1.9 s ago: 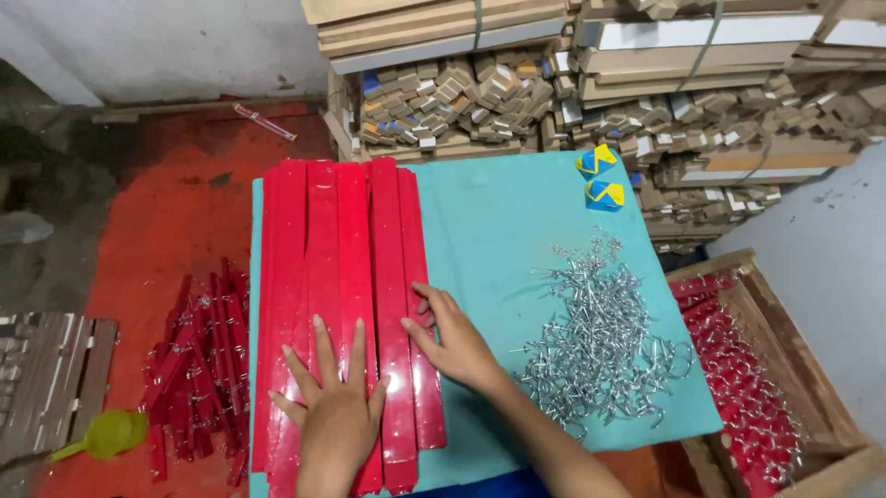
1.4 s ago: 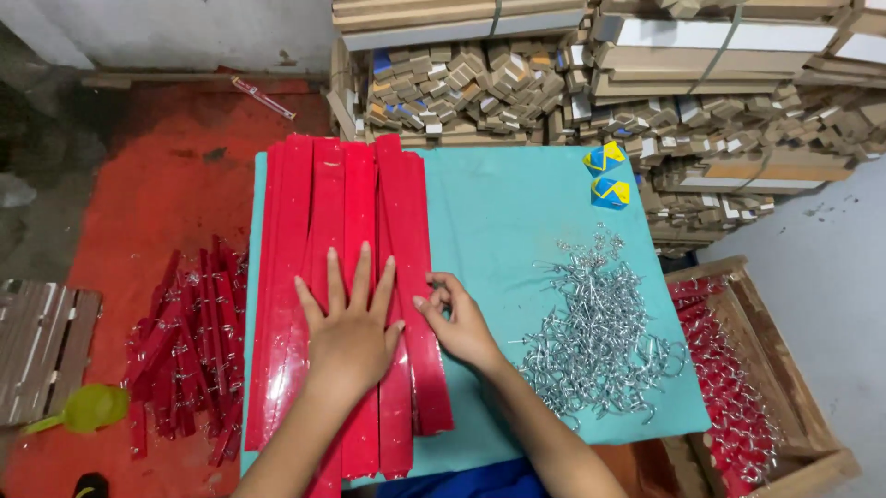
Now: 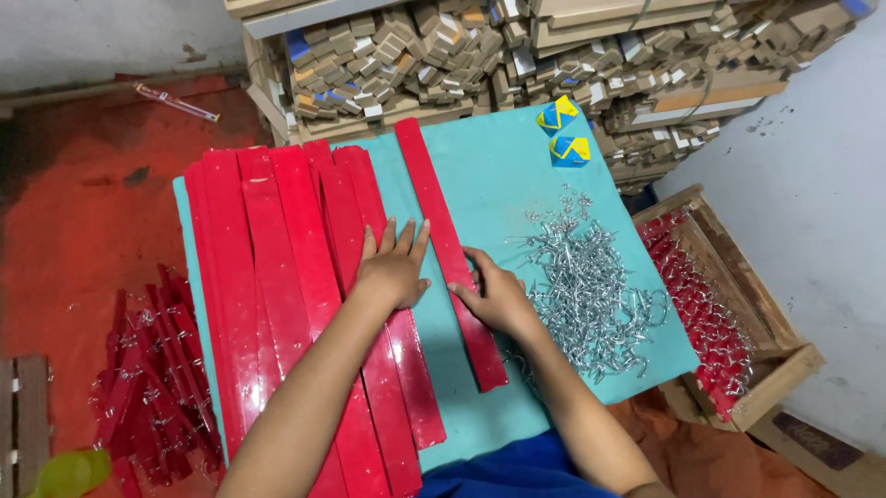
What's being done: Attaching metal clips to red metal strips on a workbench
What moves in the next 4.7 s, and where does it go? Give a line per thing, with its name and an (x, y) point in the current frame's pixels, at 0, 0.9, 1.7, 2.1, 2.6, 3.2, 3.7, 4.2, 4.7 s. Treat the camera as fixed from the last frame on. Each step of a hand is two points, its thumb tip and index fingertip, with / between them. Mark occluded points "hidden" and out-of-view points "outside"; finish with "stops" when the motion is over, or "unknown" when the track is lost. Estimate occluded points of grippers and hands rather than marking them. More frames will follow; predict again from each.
long red strip: (450, 253) (433, 265) (432, 271) (453, 269) (435, 279) (449, 275) stops
small metal clip: hidden hidden hidden hidden hidden hidden hidden (543, 189) (479, 170)
left hand: (428, 283)/(424, 228) (412, 270)/(402, 222) (412, 285)/(399, 236) (448, 280)/(432, 204) (438, 279)/(415, 222) (451, 276)/(438, 218) stops
right hand: (451, 288)/(462, 251) (428, 310)/(445, 283) (430, 341)/(443, 286) (459, 327)/(464, 298) (439, 334)/(450, 291) (478, 294)/(473, 283) (567, 214)/(563, 211) (553, 193)/(547, 184) (482, 175)/(479, 172)

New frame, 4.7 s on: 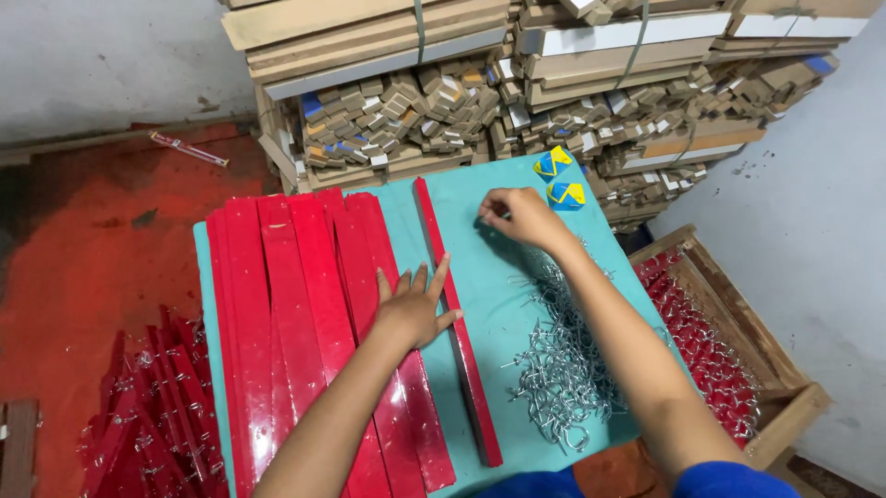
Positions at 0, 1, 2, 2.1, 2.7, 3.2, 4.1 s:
small metal clip: (482, 213) (449, 247) (432, 216) stops
right hand: (485, 218)/(482, 214) (452, 248)/(452, 245) (433, 215)/(434, 214) (431, 219)/(435, 216) (433, 218)/(436, 213) (430, 225)/(425, 215) (428, 221)/(433, 221)

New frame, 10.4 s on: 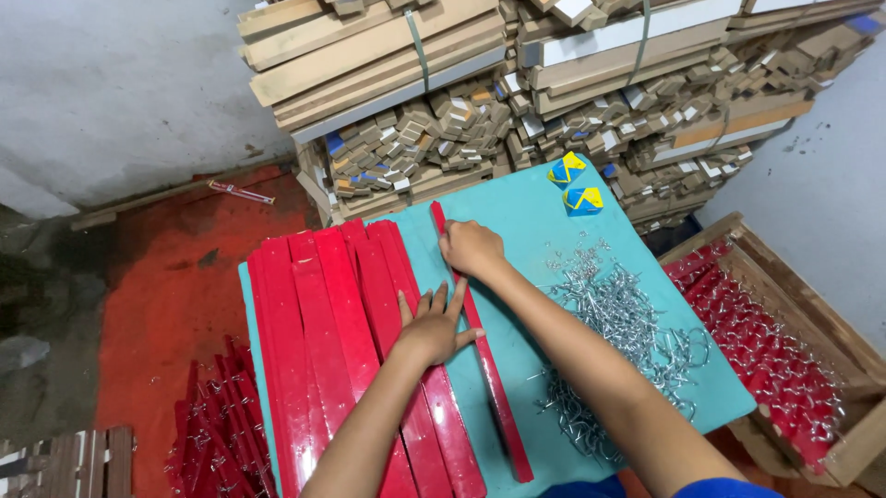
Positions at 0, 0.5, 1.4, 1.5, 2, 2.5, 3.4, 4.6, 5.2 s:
long red strip: (479, 338) (474, 320) (470, 301) (468, 293) (464, 282) stops
small metal clip: hidden hidden hidden hidden (520, 299) (495, 352) (491, 360) stops
left hand: (481, 331)/(460, 281) (484, 333)/(442, 276) (487, 373)/(466, 275) (484, 363)/(465, 275) (482, 351)/(484, 288) (490, 382)/(482, 287) stops
right hand: (443, 238)/(451, 240) (440, 247)/(458, 251) (552, 246)/(548, 242) (551, 248)/(548, 245) (529, 305)/(519, 297) (497, 352)/(497, 347) (490, 360)/(498, 363) stops

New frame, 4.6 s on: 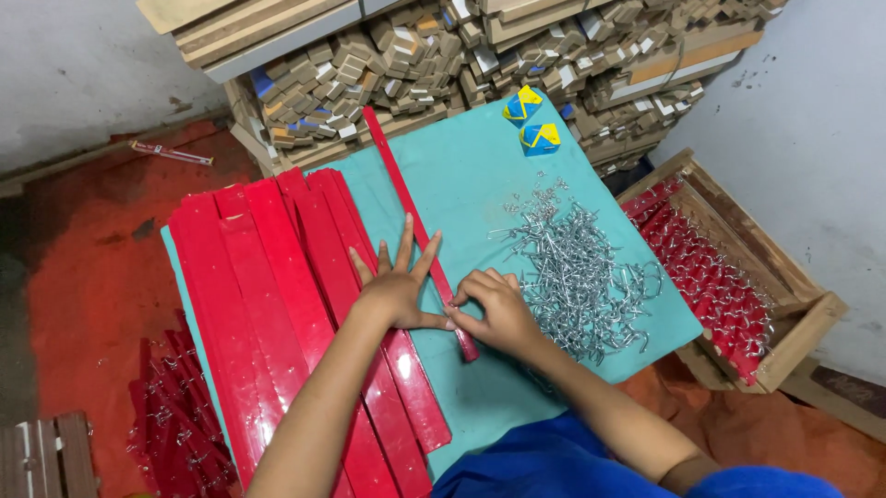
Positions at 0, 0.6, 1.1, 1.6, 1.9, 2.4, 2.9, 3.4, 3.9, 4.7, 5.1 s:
right hand: (449, 311)/(458, 306) (446, 306)/(460, 308) (451, 312)/(460, 303) (447, 308)/(450, 295) (446, 308)/(464, 303) (460, 278)/(473, 226) (453, 313)/(455, 309) (448, 304)/(463, 313) (456, 309)/(457, 305) (453, 309)/(456, 307) (447, 309)/(454, 306)

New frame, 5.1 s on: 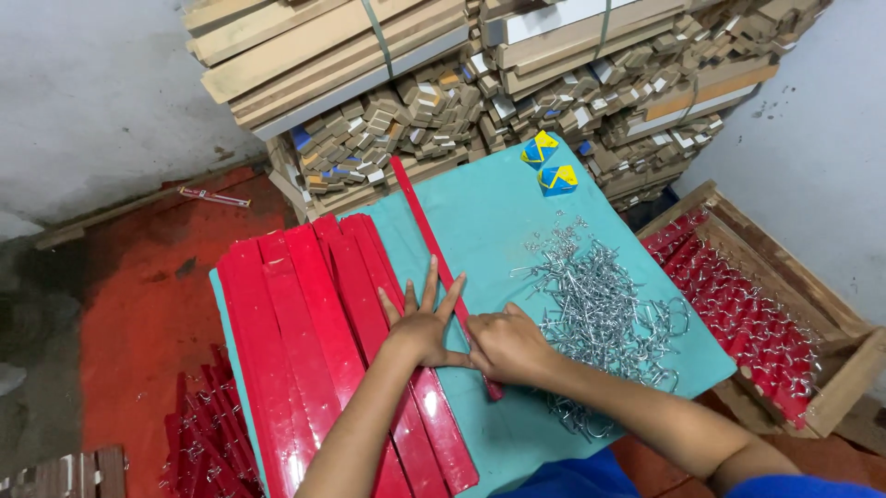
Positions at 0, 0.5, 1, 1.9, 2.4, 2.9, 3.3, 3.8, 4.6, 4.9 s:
silver metal hook: hidden hidden hidden hidden hidden (588, 286) (600, 271) (592, 256) (486, 377) (487, 378)
left hand: (473, 371)/(463, 277) (475, 371)/(461, 278) (472, 370)/(462, 276) (466, 369)/(461, 277) (453, 376)/(447, 288) (450, 369)/(440, 282) (449, 373)/(427, 275) (448, 373)/(427, 276) (453, 386)/(438, 280) (454, 388)/(438, 280)
right hand: (470, 346)/(476, 342) (476, 347)/(471, 342) (469, 347)/(474, 337) (466, 349)/(473, 349) (558, 291)/(552, 288) (589, 292)/(595, 283) (597, 275)/(599, 271) (600, 263)/(592, 247) (488, 381)/(486, 375) (491, 385)/(487, 380)

